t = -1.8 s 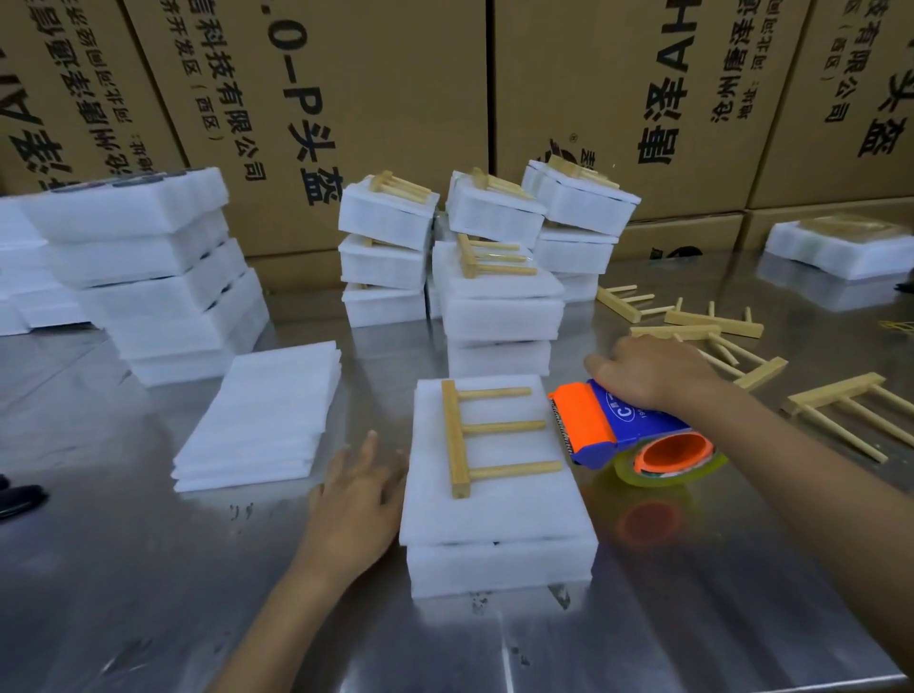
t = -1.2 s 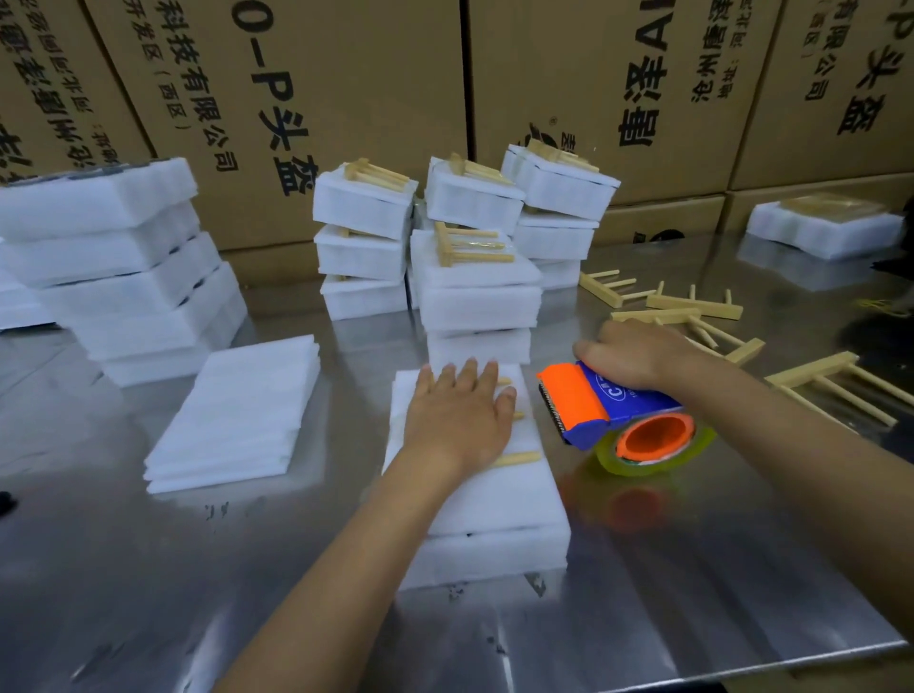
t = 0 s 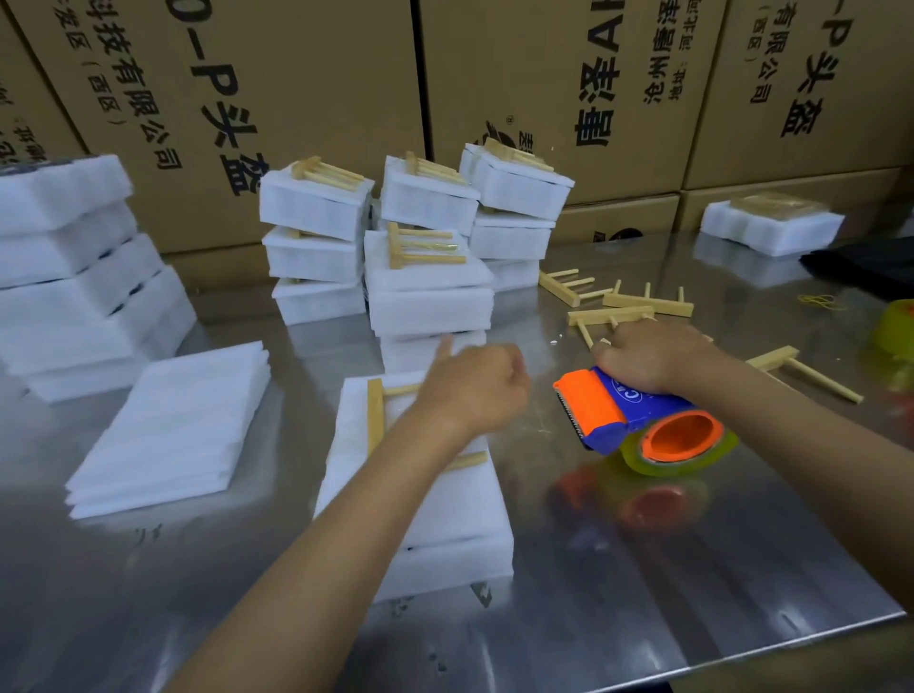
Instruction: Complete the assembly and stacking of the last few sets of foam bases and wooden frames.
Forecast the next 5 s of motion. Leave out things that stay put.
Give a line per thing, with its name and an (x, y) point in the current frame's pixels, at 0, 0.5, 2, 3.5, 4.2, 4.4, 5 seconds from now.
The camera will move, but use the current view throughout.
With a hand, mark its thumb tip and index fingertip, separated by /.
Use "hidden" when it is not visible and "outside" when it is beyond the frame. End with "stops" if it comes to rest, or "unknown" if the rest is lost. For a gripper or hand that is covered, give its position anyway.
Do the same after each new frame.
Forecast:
orange and blue tape dispenser: (643, 414) (616, 429) stops
white foam base with cover: (436, 500) (436, 500) (436, 500) (384, 419) (422, 221) (429, 237) (397, 226)
wooden three-peg frame: (393, 421) (393, 421) (393, 421) (368, 379) (414, 155) (421, 185) (399, 176)
left hand: (509, 369)/(515, 373) (534, 408)/(523, 427) (520, 385)/(544, 408) (278, 418)/(324, 411) (337, 168)/(365, 180) (378, 185)/(389, 202) (323, 246)/(319, 235)
right hand: (587, 339)/(611, 362) (569, 356)/(592, 374) (559, 396)/(559, 371) (443, 381)/(437, 384) (457, 183)/(447, 190) (458, 196)/(462, 231) (393, 222)/(382, 173)

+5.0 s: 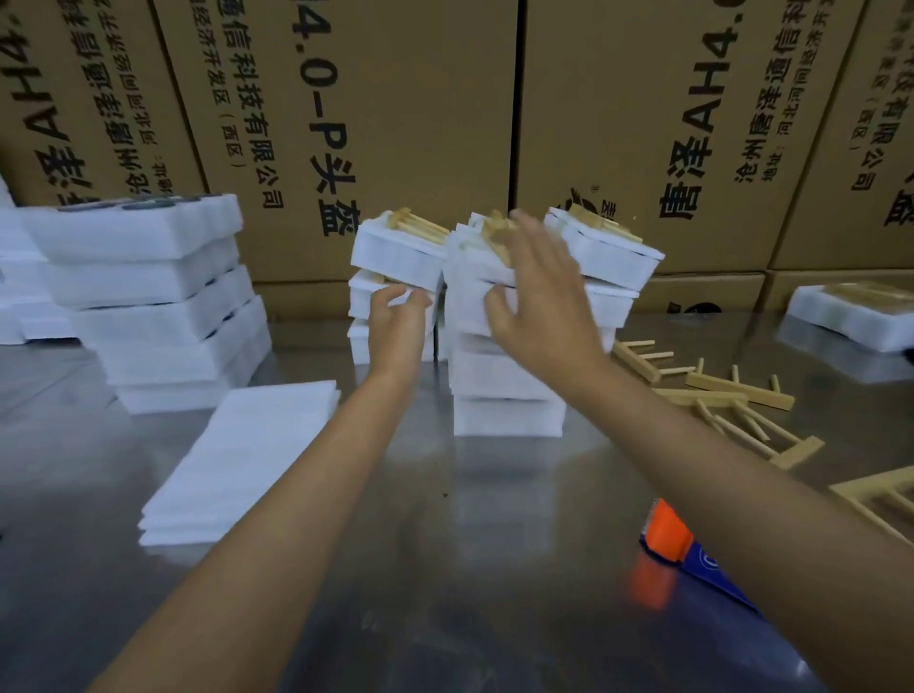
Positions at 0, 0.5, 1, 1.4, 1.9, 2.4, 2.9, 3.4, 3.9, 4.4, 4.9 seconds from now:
white foam base with cover: (493, 286) (525, 294) stops
wooden three-peg frame: (500, 237) (523, 249) stops
foam base holding six cups: (136, 227) (136, 227) (129, 218) (223, 163) (460, 309) (495, 571) (505, 571) (524, 572) (508, 617) stops
thin white foam sheet: (243, 450) (243, 450) (243, 450) (243, 450) (243, 450) (243, 450) (243, 450) (387, 504) (490, 526) (501, 549) (504, 551)
wooden three-peg frame: (778, 446) (778, 446) (778, 446) (778, 446) (778, 446) (778, 446) (778, 446) (778, 446) (778, 446) (778, 446) (732, 456)
left hand: (421, 300)/(416, 288) (275, 279)/(262, 241) (190, 260)/(147, 201) (274, 239)/(254, 197) (494, 373)/(487, 340) (452, 493)/(445, 442) (329, 489)/(283, 425) (448, 532)/(444, 490) (611, 585)/(590, 545) (537, 482)/(533, 443) (538, 481)/(536, 444)
right hand: (502, 287)/(498, 238) (381, 464)/(382, 443) (385, 460)/(385, 449) (376, 424)/(372, 418) (505, 293)/(538, 254) (537, 521)/(529, 503) (551, 527)/(538, 519) (551, 516)/(540, 515) (542, 504)/(541, 485) (647, 382)/(657, 397) (705, 423)/(710, 418)

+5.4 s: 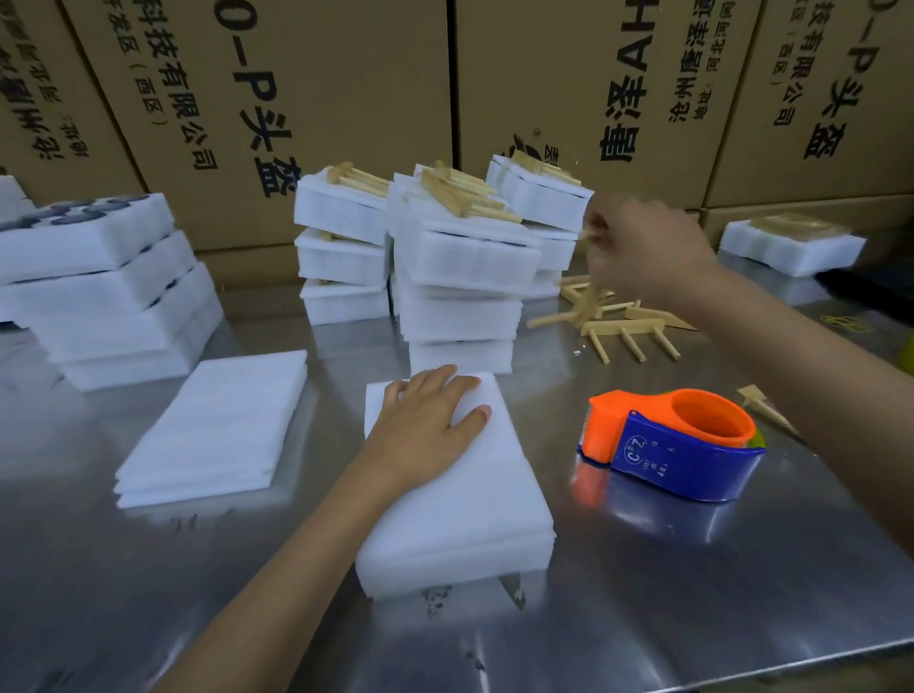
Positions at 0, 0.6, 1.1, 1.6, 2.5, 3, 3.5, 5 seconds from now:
orange and blue tape dispenser: (671, 444) (671, 444) (671, 444) (671, 444) (642, 438) (611, 449) (620, 453) (645, 405)
foam base holding six cups: (457, 514) (457, 514) (457, 514) (456, 524) (470, 530) stops
wooden three-peg frame: (586, 286) (438, 370) (431, 436) (431, 436) (445, 442) stops
left hand: (480, 404)/(478, 377) (405, 356)/(429, 359) (406, 414)/(408, 395) (407, 417)/(368, 378) (396, 434)/(415, 413) (384, 416)/(387, 388) (401, 386)/(419, 358) (270, 400)/(283, 404)
right hand: (609, 240)/(597, 237) (470, 302)/(454, 300) (469, 364)/(466, 357) (465, 393)/(486, 362) (679, 400)/(708, 431) (655, 400)/(662, 466) (654, 403)/(661, 441) (598, 331)/(629, 375)

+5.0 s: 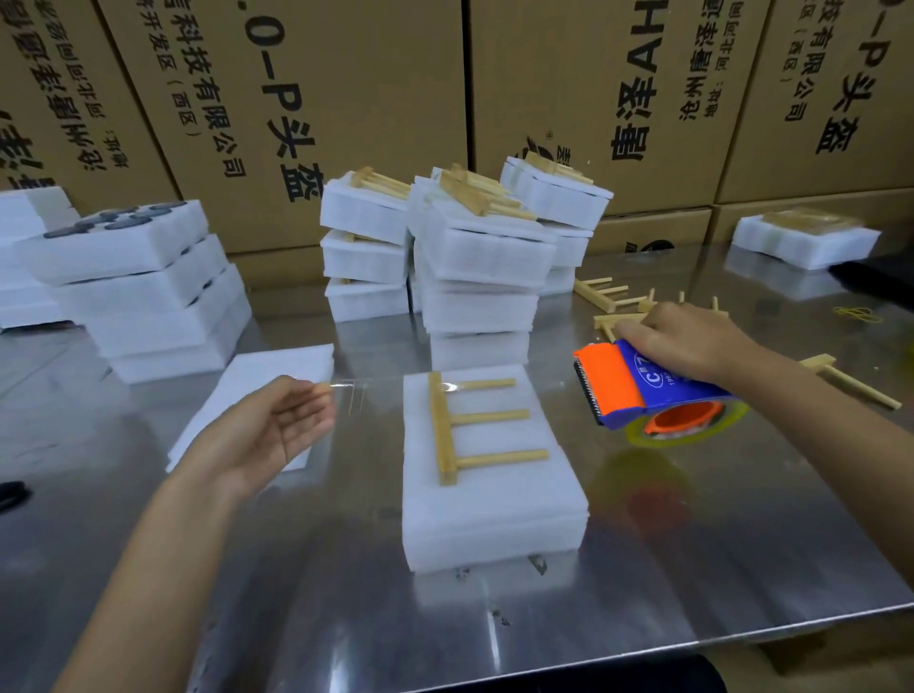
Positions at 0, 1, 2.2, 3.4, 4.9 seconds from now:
orange and blue tape dispenser: (657, 389) (634, 409) (636, 405) (714, 405) (690, 415)
left hand: (309, 385)/(321, 388) (396, 457)/(385, 440) (532, 380)/(518, 356) (608, 386)/(603, 421) (616, 403)/(611, 411)
right hand: (612, 319)/(641, 360) (581, 342)/(613, 372) (588, 340)/(616, 375) (654, 340)/(683, 369) (639, 352)/(676, 362)

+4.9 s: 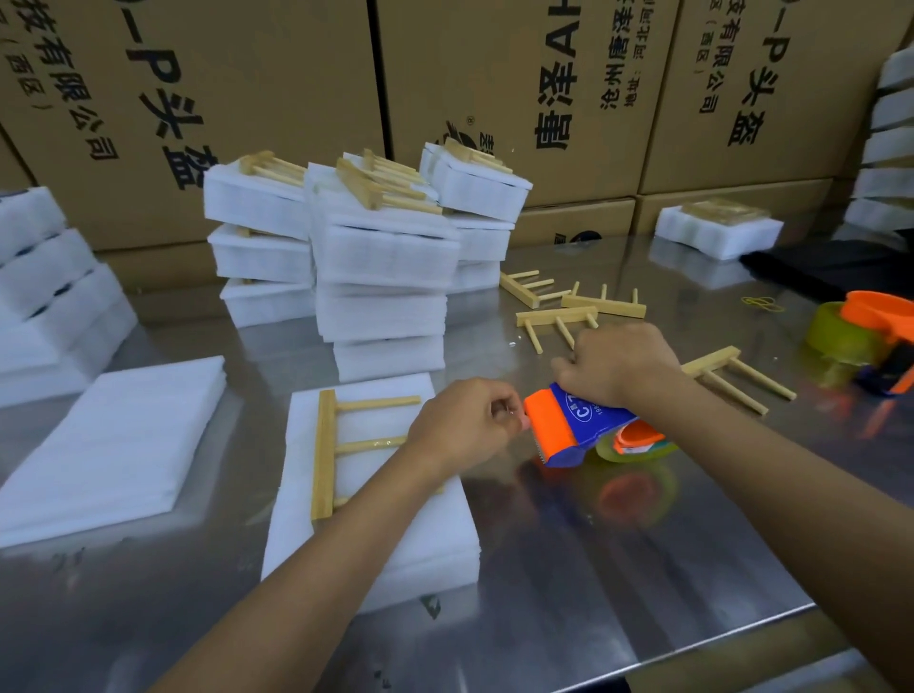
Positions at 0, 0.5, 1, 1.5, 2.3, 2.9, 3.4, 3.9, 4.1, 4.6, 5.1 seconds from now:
orange and blue tape dispenser: (597, 423) (592, 418) (590, 411) (630, 430) stops
foam base holding six cups: (393, 529) (393, 529) (393, 529) (393, 529) (393, 529) (393, 529) (372, 462) (353, 441) (350, 442) (337, 447) (238, 430)
thin white foam sheet: (371, 476) (371, 476) (371, 476) (371, 476) (371, 476) (371, 476) (366, 439) (347, 429) (343, 436) (329, 433) (219, 394)
wooden three-peg frame: (350, 447) (350, 447) (350, 447) (350, 447) (350, 447) (350, 447) (357, 405) (329, 396) (333, 407) (312, 406) (220, 378)
left hand: (524, 414)/(519, 422) (528, 408)/(521, 416) (526, 382)/(529, 394) (495, 385)/(531, 388) (349, 359)/(377, 316) (282, 482)/(293, 488) (244, 431)/(260, 422) (258, 424)/(304, 413) (248, 436)/(297, 423) (250, 442)/(292, 432) (103, 452)/(189, 416)
right hand: (550, 355)/(585, 365) (562, 345)/(593, 368) (585, 351)/(606, 389) (565, 387)/(570, 342) (473, 418)/(510, 380) (453, 442)/(493, 412) (452, 436)/(445, 436) (413, 398)/(391, 415) (401, 413)/(371, 414) (411, 392)/(355, 413) (299, 417)/(286, 409)

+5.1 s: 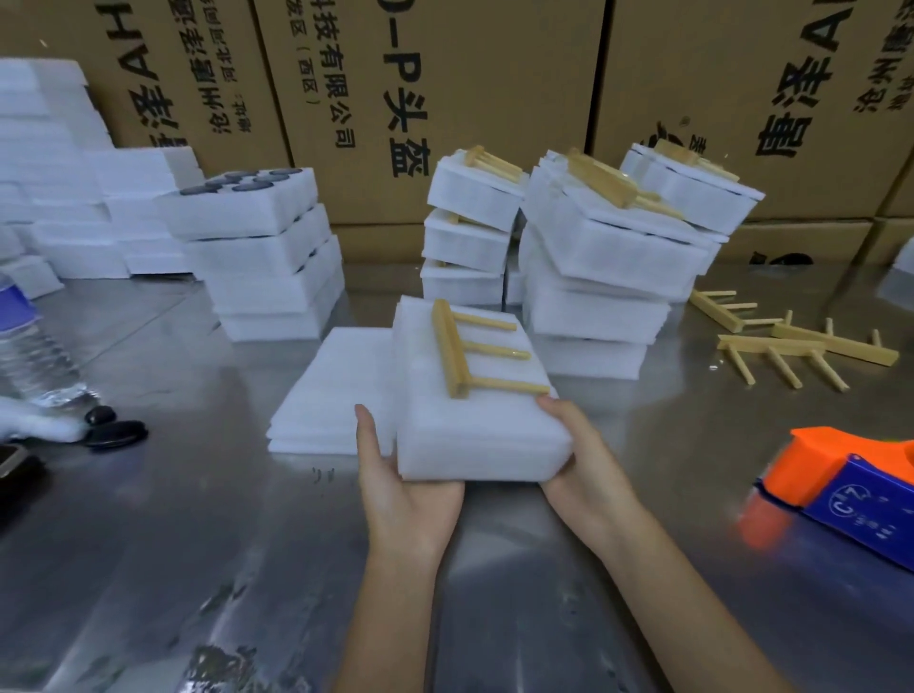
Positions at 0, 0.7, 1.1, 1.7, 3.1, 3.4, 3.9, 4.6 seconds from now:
foam base holding six cups: (474, 400) (481, 315) (482, 302) (545, 346) stops
thin white foam sheet: (471, 364) (465, 312) (472, 307) (483, 306) stops
wooden three-peg frame: (476, 350) (469, 298) (476, 292) (486, 292) stops
foam base holding six cups: (240, 201) (240, 201) (240, 201) (240, 201) (427, 158) (597, 210) (616, 472) (603, 488)
thin white foam sheet: (337, 383) (383, 303) stops
left hand: (382, 395)/(432, 378) (477, 350)/(445, 343) (478, 340)/(459, 388) (466, 303)/(469, 318) (467, 237)/(434, 215) (616, 326)/(597, 290) (568, 386)/(539, 343) (387, 321)/(360, 289)
right hand: (533, 400)/(511, 389) (500, 350)/(509, 348) (513, 371)/(513, 379) (518, 385)/(509, 388) (507, 301)/(508, 301) (626, 195)/(699, 162) (670, 461)/(647, 400) (664, 422)/(646, 415)

